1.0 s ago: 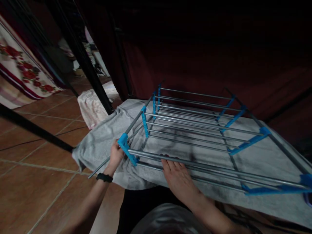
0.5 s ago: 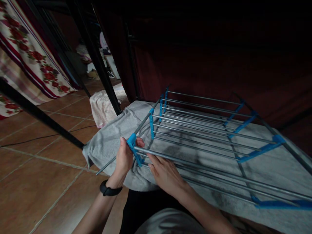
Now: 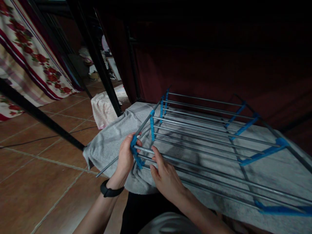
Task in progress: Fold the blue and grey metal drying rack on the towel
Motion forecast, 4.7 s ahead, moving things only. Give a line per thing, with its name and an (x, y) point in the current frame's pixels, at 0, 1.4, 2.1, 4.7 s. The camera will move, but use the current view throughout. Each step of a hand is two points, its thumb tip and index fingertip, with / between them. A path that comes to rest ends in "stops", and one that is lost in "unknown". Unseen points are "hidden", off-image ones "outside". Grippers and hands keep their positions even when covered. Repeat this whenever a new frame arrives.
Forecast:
loose grey metal rod: (117, 158) (117, 158) (117, 158) (209, 192)
right hand: (153, 166)/(152, 148) (155, 157)/(153, 156) (155, 157)/(153, 156) (228, 194)/(222, 192)

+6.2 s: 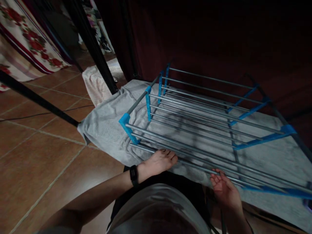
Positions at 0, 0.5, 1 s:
right hand: (220, 174)/(218, 171) (219, 173)/(215, 169) (206, 176)/(200, 174)

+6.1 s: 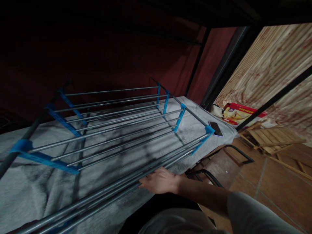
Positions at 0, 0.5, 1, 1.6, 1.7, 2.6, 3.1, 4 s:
blue and grey metal drying rack: (128, 135) (128, 139) (134, 138) (136, 137) (136, 137) (139, 137) stops
right hand: (140, 189)/(142, 182) (144, 187)/(147, 185) (156, 170)/(148, 174) (150, 178)/(146, 180) (152, 175)/(146, 179) (147, 178)/(148, 174) (147, 181)/(149, 178) (144, 180)/(146, 177)

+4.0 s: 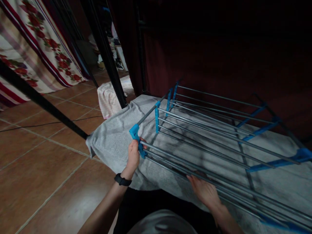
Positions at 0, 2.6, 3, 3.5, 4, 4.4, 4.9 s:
blue and grey metal drying rack: (205, 140) (203, 135) (202, 133) stops
right hand: (190, 178)/(191, 177) (244, 112)/(240, 108) (202, 107)/(198, 103) (190, 103)/(187, 102) (190, 100)/(188, 98) stops

